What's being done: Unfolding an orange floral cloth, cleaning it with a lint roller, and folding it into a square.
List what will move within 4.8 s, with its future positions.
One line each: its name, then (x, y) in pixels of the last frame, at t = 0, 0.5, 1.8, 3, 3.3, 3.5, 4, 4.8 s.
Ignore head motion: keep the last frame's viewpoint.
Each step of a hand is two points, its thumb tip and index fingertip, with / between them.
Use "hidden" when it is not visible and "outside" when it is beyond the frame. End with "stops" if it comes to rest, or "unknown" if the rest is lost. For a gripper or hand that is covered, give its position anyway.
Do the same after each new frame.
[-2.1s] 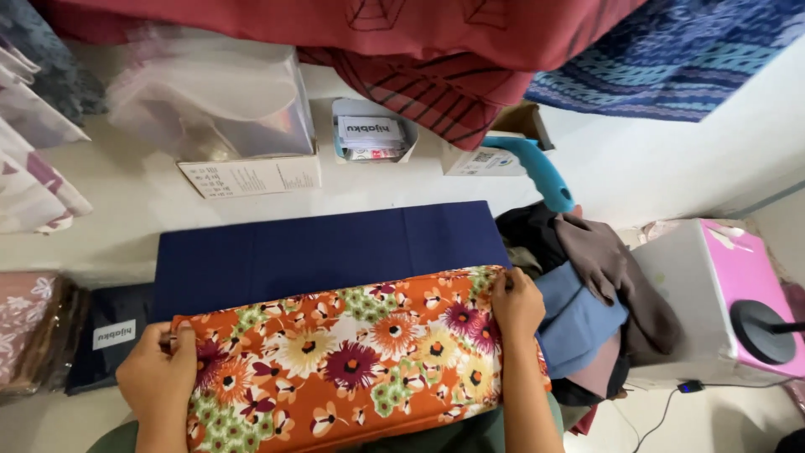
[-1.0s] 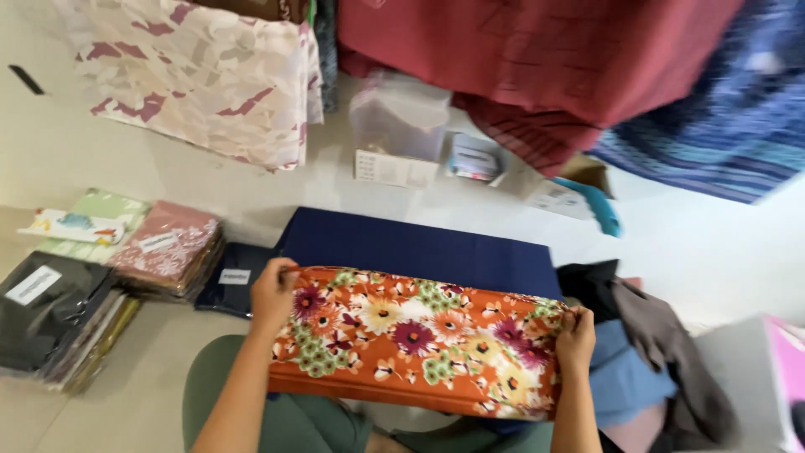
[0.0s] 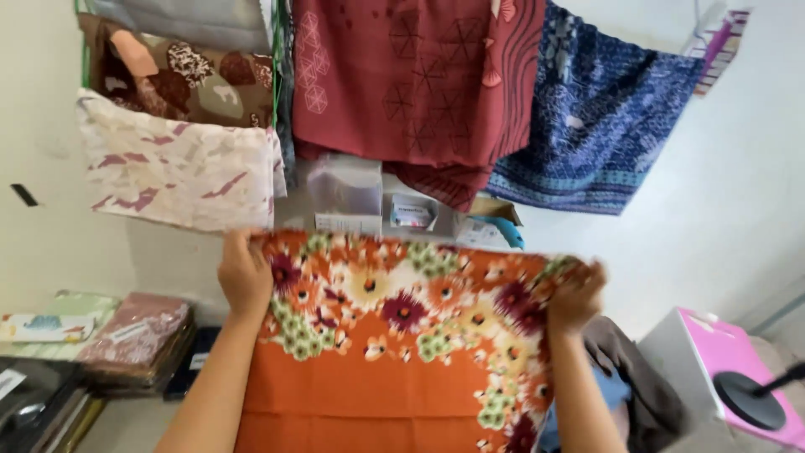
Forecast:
orange floral cloth: (400, 352) (384, 339) (382, 364) (382, 355) stops
blue-handled lint roller: (503, 228) (503, 228) (503, 228) (354, 360) (307, 301) (324, 320) (366, 339) (420, 401)
left hand: (251, 240)/(259, 234) (288, 283)/(287, 278) (317, 363)/(305, 334) (288, 349)/(278, 331) (290, 349)/(281, 335) (289, 355)/(280, 334) stops
right hand: (587, 269)/(595, 260) (494, 295)/(496, 291) (465, 357)/(482, 338) (368, 387)/(364, 361) (316, 321)/(315, 299) (332, 345)/(333, 321) (370, 368)/(373, 340) (425, 444)/(434, 409)

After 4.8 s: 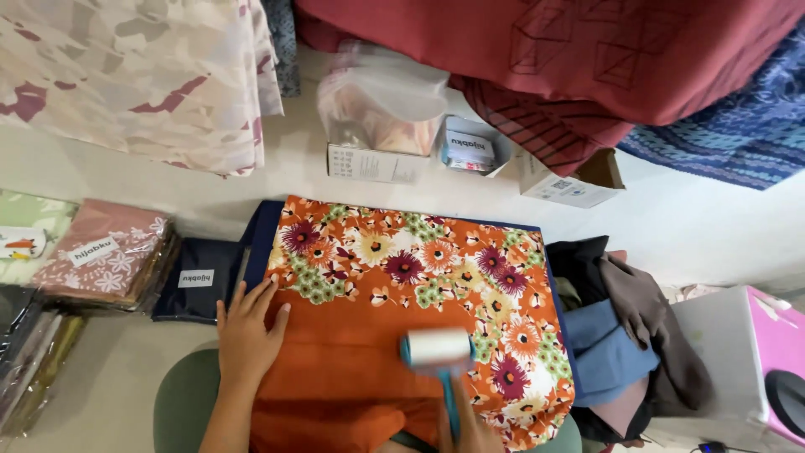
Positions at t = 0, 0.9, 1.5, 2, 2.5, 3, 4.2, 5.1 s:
orange floral cloth: (402, 321) (402, 321) (402, 321) (402, 321) (402, 321) (402, 321) (402, 321) (388, 302)
blue-handled lint roller: (443, 367) (473, 401) (469, 280) (522, 342) (522, 307) (547, 330) (608, 201) (608, 201)
left hand: (287, 309)/(275, 281) (285, 312)/(271, 287) (278, 313)/(265, 285) (274, 317)/(262, 289) (268, 317)/(258, 294) (268, 317)/(257, 296) unknown
right hand: (445, 415)/(459, 378) (477, 440)/(491, 418) (466, 310)/(482, 288) (525, 384)/(540, 353) (516, 339)/(534, 314) (542, 364)/(561, 337) (675, 206)/(646, 196) (515, 247)/(525, 243)

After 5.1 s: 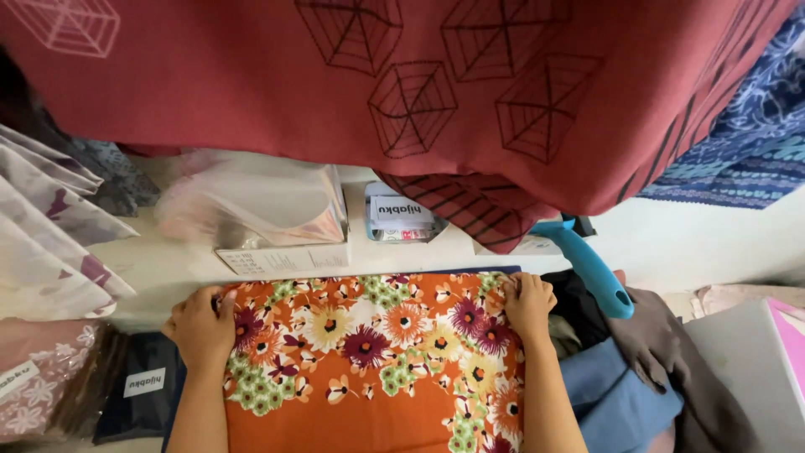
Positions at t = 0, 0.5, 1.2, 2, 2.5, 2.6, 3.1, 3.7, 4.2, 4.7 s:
orange floral cloth: (371, 371) (370, 428) outside outside (384, 450) (376, 418) (381, 391) (376, 389) (383, 404) (390, 422)
left hand: (235, 292)/(220, 293) (201, 317)/(193, 313) outside (210, 441)/(210, 443) (180, 317)/(182, 322) (202, 293)/(200, 296) (220, 349)/(199, 332) outside outside outside
right hand: (503, 283)/(513, 277) (545, 304)/(571, 273) outside (558, 397)/(561, 388) (573, 295)/(579, 299) (544, 272)/(551, 277) (535, 309)/(551, 295) outside outside/(609, 450) outside

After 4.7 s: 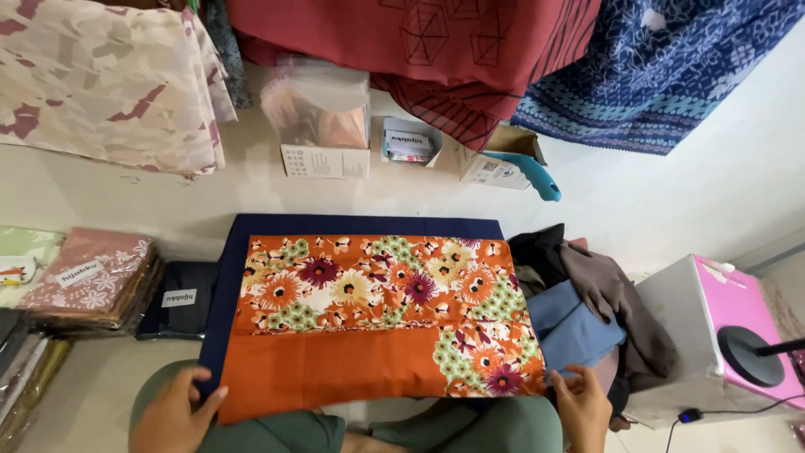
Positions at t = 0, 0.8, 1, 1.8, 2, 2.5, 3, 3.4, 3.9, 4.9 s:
orange floral cloth: (380, 321) (376, 313) (376, 318) (371, 313) (368, 314) (377, 313) (377, 313) (379, 304) (380, 308) (371, 281)
left hand: (219, 394)/(203, 379) (251, 302)/(262, 288) (248, 243)/(260, 246) (246, 309)/(254, 287) (239, 319)/(253, 298) (301, 276)/(295, 246) (275, 266)/(276, 246) (216, 395)/(216, 401) (211, 395)/(211, 385) (259, 239)/(245, 241)
right hand: (555, 377)/(569, 375) (500, 304)/(494, 286) (499, 257)/(494, 254) (505, 307)/(495, 284) (514, 307)/(499, 281) (416, 266)/(416, 243) (503, 277)/(512, 249) (535, 360)/(547, 347) (549, 373)/(543, 368) (497, 245)/(500, 245)

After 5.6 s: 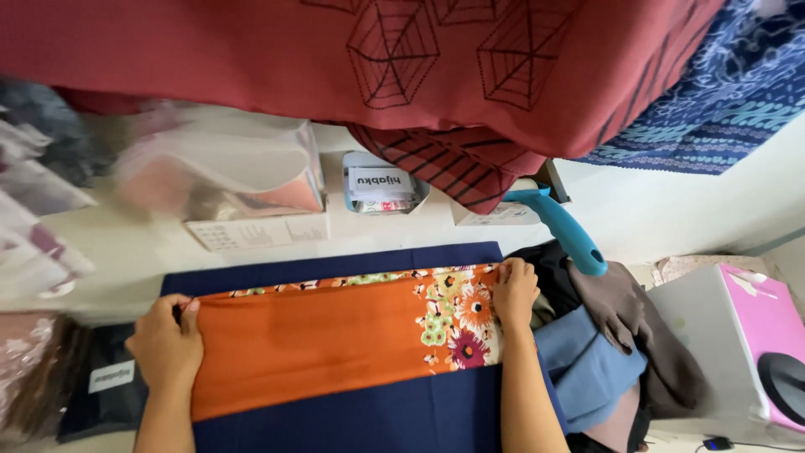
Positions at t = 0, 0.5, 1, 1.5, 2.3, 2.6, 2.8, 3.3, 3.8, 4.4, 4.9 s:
orange floral cloth: (352, 340) (356, 382) (353, 367) (364, 371) (364, 371) (374, 362) (366, 365) (408, 363) (439, 328) (451, 341) (464, 344)
left hand: (194, 305)/(185, 305) (80, 390)/(64, 392) (194, 331)/(181, 342) (370, 365)/(366, 330) (215, 376)/(176, 365) (226, 382)/(192, 379) (213, 375)/(201, 364) (330, 332)/(320, 290) (529, 312)/(497, 279) (432, 345)/(431, 316) (402, 320)/(406, 303)
right hand: (502, 267)/(503, 266) (607, 314)/(609, 311) (499, 282)/(502, 283) (371, 367)/(363, 333) (425, 381)/(420, 304) (393, 427)/(355, 318) (393, 429)/(356, 316) (391, 423)/(358, 311) (541, 309)/(522, 292) (513, 332)/(523, 287) (392, 419)/(400, 394)

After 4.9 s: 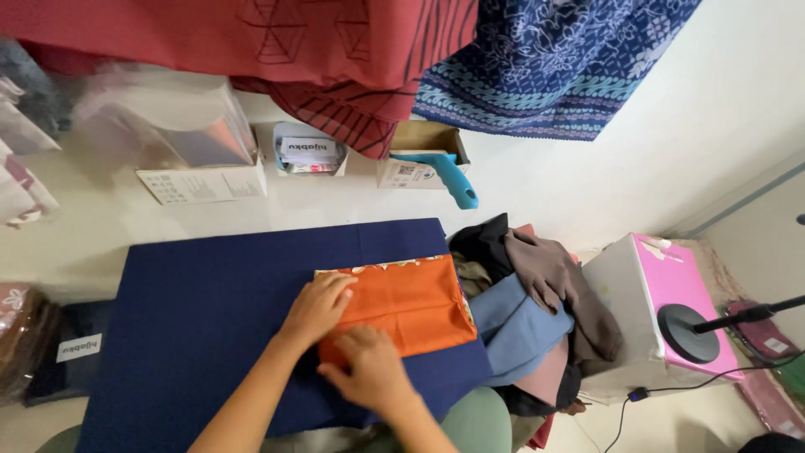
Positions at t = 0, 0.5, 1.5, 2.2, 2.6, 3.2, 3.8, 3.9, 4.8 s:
orange floral cloth: (396, 308) (399, 314) (280, 296) (290, 330) (293, 305) (304, 306) (336, 332) (335, 329) (332, 340)
left hand: (347, 294)/(352, 279) (317, 289)/(329, 287) (239, 370)/(246, 359) (262, 384)/(270, 380) (243, 288)/(244, 299) (262, 292)/(255, 293) (293, 331)/(288, 336) (296, 322)/(285, 333) (311, 312)/(307, 313)
right hand: (325, 368)/(334, 347) (345, 355)/(351, 352) (373, 320)/(360, 308) (364, 346)/(359, 333) (323, 260)/(329, 256) (342, 274)/(349, 269) (374, 322)/(379, 329) (372, 307)/(382, 322) (342, 337)/(356, 323)

